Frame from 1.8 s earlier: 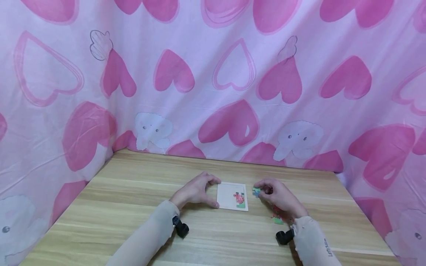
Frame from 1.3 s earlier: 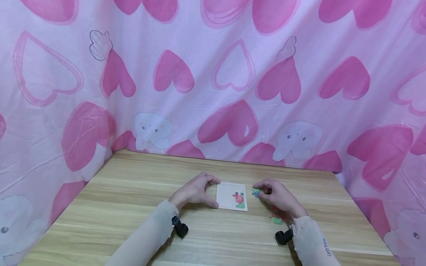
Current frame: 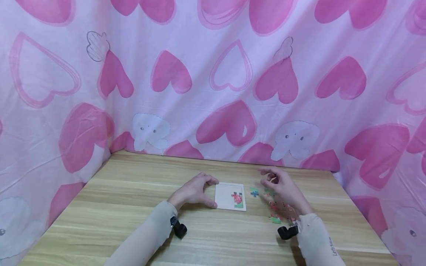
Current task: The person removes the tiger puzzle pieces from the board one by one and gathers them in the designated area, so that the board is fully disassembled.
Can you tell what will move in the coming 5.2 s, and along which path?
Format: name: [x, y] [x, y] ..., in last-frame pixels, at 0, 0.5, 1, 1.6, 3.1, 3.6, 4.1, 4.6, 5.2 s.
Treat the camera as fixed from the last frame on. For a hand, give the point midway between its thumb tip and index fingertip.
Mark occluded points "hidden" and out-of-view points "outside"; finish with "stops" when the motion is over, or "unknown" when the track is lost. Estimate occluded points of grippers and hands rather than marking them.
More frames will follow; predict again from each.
pink and dark patterned puzzle piece: [236, 195] [236, 195] [236, 195] [237, 196] [237, 195] [237, 195] [243, 187] [256, 188] [255, 200]
right hand: [261, 176] [251, 177] [238, 194] [237, 199] [238, 197] [238, 196] [244, 188] [258, 189] [258, 201]

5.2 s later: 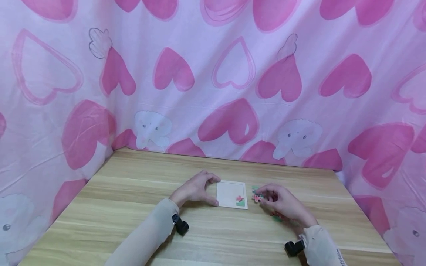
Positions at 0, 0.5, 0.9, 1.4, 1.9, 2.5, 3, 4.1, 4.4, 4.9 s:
right hand: [259, 200] [259, 202] [259, 202] [260, 197] [261, 188] [246, 191] [241, 199] [239, 205] stops

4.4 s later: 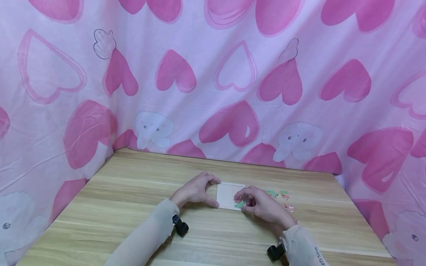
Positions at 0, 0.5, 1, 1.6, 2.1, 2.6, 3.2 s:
green and pink corner puzzle piece: [239, 203] [239, 202] [239, 202] [241, 197] [254, 188] [260, 207] [260, 215]
right hand: [239, 206] [240, 205] [240, 203] [242, 199] [255, 191] [262, 209] [261, 216]

